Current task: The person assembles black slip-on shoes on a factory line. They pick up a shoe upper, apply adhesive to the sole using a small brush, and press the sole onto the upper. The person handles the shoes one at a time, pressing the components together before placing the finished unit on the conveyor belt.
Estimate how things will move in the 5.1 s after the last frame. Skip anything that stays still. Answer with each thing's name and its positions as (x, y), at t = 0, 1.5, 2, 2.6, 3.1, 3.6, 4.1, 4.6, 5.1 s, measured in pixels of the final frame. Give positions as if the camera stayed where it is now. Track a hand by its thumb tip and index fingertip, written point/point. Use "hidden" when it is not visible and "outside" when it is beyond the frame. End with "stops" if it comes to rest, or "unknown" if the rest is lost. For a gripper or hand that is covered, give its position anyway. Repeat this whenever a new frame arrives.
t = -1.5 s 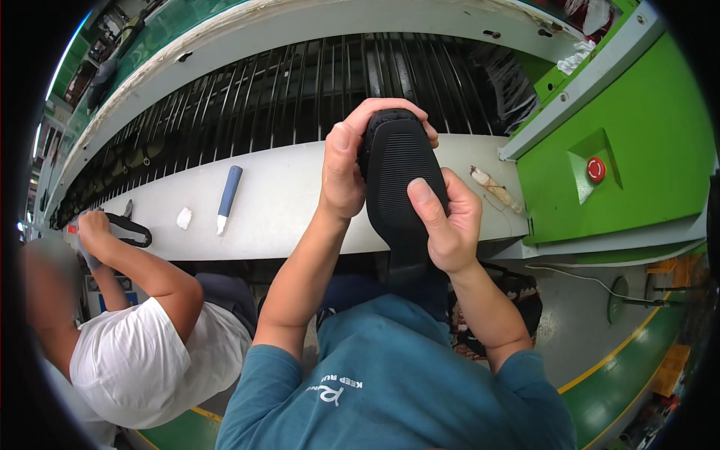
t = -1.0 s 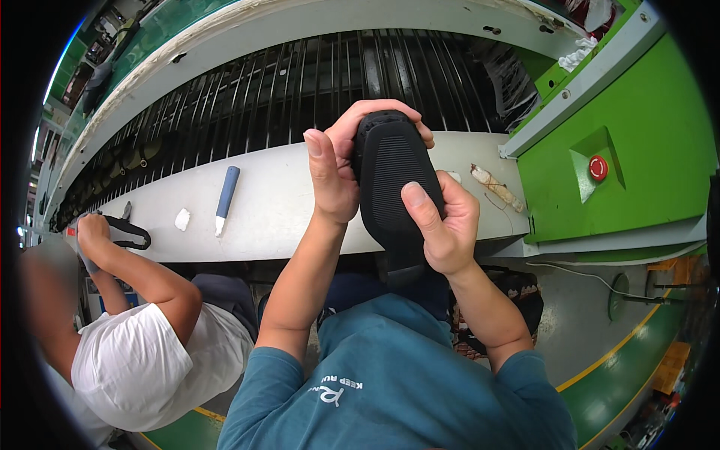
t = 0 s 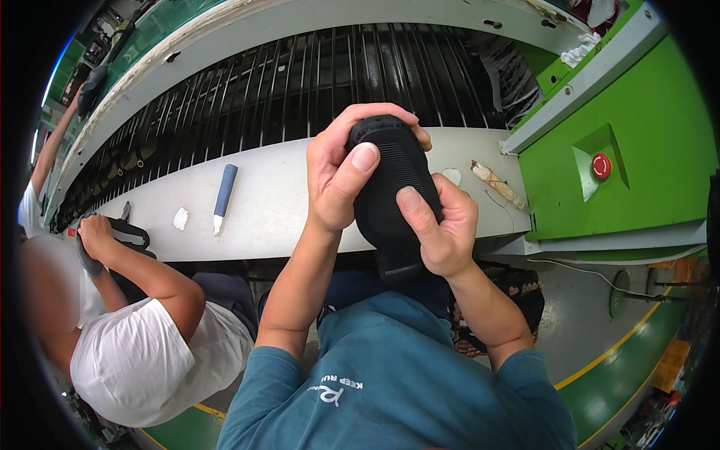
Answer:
black dotted shoe upper on green last: (366, 135) (356, 142) (377, 158) (382, 168) (389, 171) (331, 185) (323, 205) (326, 209) (377, 229)
black rubber shoe sole: (396, 193) (393, 194) (412, 142) (415, 135) (422, 142) (339, 216) (332, 234) (340, 237) (397, 237)
left hand: (369, 150)/(406, 114) (398, 143)/(408, 120) (347, 66)/(405, 80) (364, 58)/(402, 88) (406, 92)/(408, 81) (296, 198)/(325, 160) (304, 225)/(309, 192) (323, 221)/(322, 191) (400, 236)/(401, 195)
right hand: (404, 194)/(404, 210) (399, 188)/(398, 197) (388, 93)/(397, 113) (397, 82)/(403, 101) (409, 122)/(418, 112) (351, 206)/(363, 197) (333, 223)/(353, 218) (345, 219)/(379, 221) (409, 224)/(428, 225)

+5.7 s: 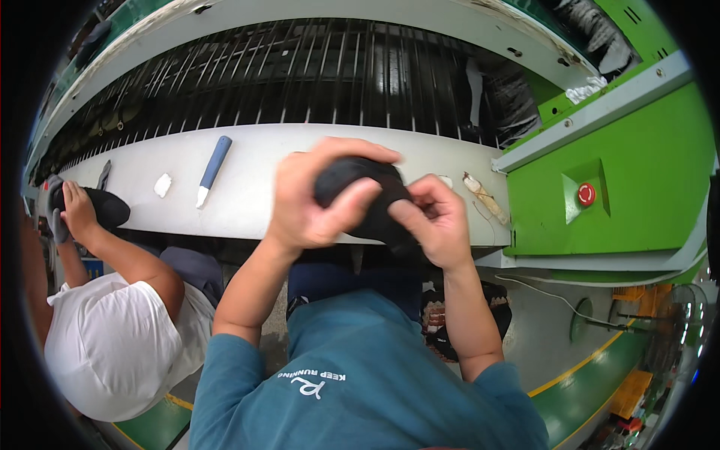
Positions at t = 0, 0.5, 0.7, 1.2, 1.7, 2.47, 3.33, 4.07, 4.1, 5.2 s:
black dotted shoe upper on green last: (354, 180) (358, 170) (346, 158) (359, 162) (333, 155) (337, 188) (341, 273) (347, 274) (347, 274) (342, 233)
black rubber shoe sole: (377, 208) (385, 198) (395, 180) (423, 218) (363, 164) (355, 184) (363, 275) (373, 280) (373, 280) (367, 273)
left hand: (363, 181)/(370, 149) (311, 188)/(297, 155) (342, 125)/(321, 102) (390, 147)/(362, 93) (258, 127)/(328, 86) (293, 108)/(335, 106) (328, 187)/(365, 197) (338, 196)/(371, 197) (339, 196)/(372, 197) (365, 253)/(361, 193)
right hand: (391, 211)/(401, 204) (386, 162)/(412, 134) (359, 177)/(399, 144) (392, 191)/(419, 197) (334, 173)/(376, 124) (321, 175)/(358, 131) (369, 232)/(382, 219) (390, 233)/(401, 220) (388, 234)/(401, 220) (371, 248)/(390, 230)

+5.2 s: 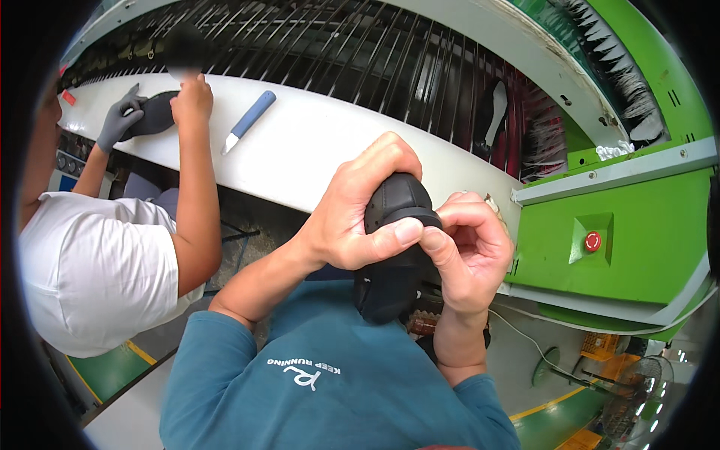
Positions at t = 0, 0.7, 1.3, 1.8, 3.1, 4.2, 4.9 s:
black dotted shoe upper on green last: (388, 214) (378, 153) (368, 152) (352, 168) (357, 196) (368, 200) (371, 201)
black rubber shoe sole: (403, 259) (399, 200) (386, 199) (373, 192) (356, 224) (364, 225) (369, 226)
left hand: (411, 238)/(413, 182) (398, 188)/(385, 110) (386, 159)/(378, 110) (341, 169)/(334, 129) (322, 210)/(318, 179) (341, 210)/(322, 181) (339, 214)/(318, 182)
right hand: (413, 235)/(434, 223) (397, 181)/(419, 169) (391, 154)/(403, 153) (364, 166)/(369, 155) (376, 220)/(390, 205) (403, 216)/(415, 196) (409, 210)/(420, 196)

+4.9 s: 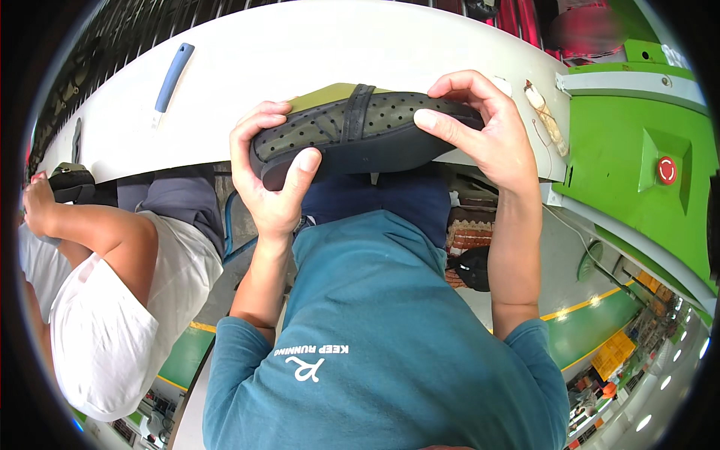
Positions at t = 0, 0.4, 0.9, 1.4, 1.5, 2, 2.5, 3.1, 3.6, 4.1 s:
black dotted shoe upper on green last: (360, 120) (358, 120) (355, 124) (349, 123) (350, 124) (357, 74) (344, 94) (342, 81) (399, 100) (401, 109)
black rubber shoe sole: (366, 156) (365, 158) (361, 162) (354, 163) (354, 164) (351, 104) (372, 94) (353, 111) (402, 127) (401, 137)
left hand: (318, 153)/(277, 118) (316, 160)/(277, 120) (319, 160)/(277, 121) (319, 157)/(278, 121) (320, 156)/(278, 120) (335, 117)/(255, 73) (368, 142)/(325, 80) (342, 131)/(335, 75) (371, 146)/(379, 85) (371, 152)/(389, 94)
right hand: (422, 120)/(434, 96) (433, 120)/(438, 98) (406, 132)/(427, 96) (380, 142)/(401, 94) (376, 141)/(396, 93) (374, 95)/(391, 69) (381, 106)/(465, 31) (377, 104)/(371, 45) (443, 106)/(437, 85) (461, 117)/(468, 115)

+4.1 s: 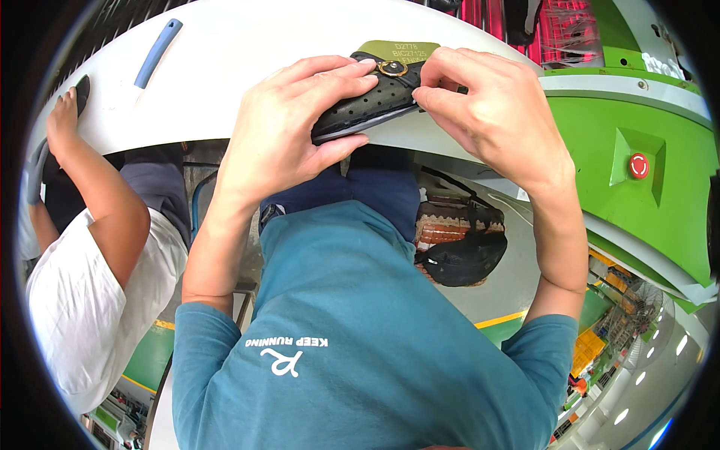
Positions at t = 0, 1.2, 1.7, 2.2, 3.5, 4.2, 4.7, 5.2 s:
black dotted shoe upper on green last: (382, 92) (385, 92) (374, 97) (345, 78) (356, 75) (387, 63) (392, 69) (389, 55)
black rubber shoe sole: (380, 119) (383, 118) (375, 124) (351, 102) (349, 109) (384, 91) (387, 99) (381, 84)
left hand: (349, 134)/(372, 78) (359, 140)/(373, 77) (357, 137)/(370, 75) (334, 112)/(340, 58) (328, 98)/(337, 64) (372, 88)/(364, 42) (371, 84)/(368, 51) (354, 71)/(348, 39)
right hand: (441, 104)/(447, 101) (423, 101)/(438, 78) (410, 94)/(402, 55) (367, 104)/(392, 75) (369, 97)/(394, 71) (403, 89)/(429, 65) (407, 86)/(419, 59) (412, 80)/(428, 57)

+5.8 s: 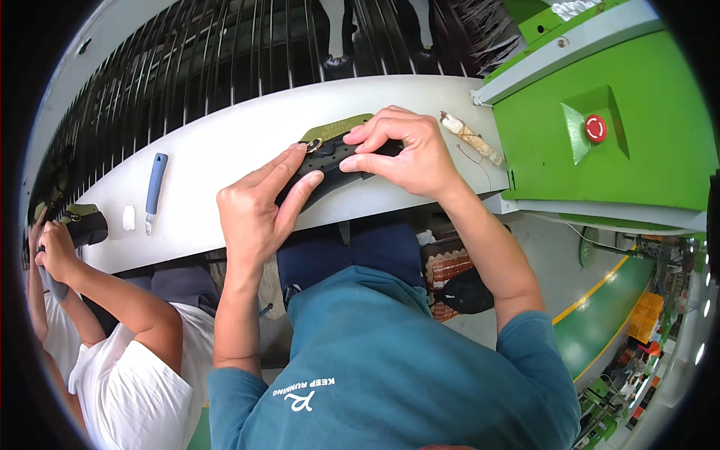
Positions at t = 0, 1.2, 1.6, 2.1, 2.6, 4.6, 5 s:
black dotted shoe upper on green last: (335, 155) (307, 176) (306, 180) (269, 141) (400, 162) (341, 209) hidden
black rubber shoe sole: (338, 181) (313, 196) (311, 201) (300, 173) (425, 185) (405, 203) hidden
left hand: (310, 171)/(300, 151) (275, 220)/(264, 189) (272, 222)/(262, 195) (281, 153)/(241, 119) (449, 203)/(431, 97) (377, 285)/(313, 179) unknown
right hand: (350, 164)/(365, 156) (285, 217)/(268, 182) (279, 220)/(270, 190) (306, 146)/(303, 114) (453, 176)/(423, 116) (368, 258)/(487, 67) (375, 149)/(393, 86)

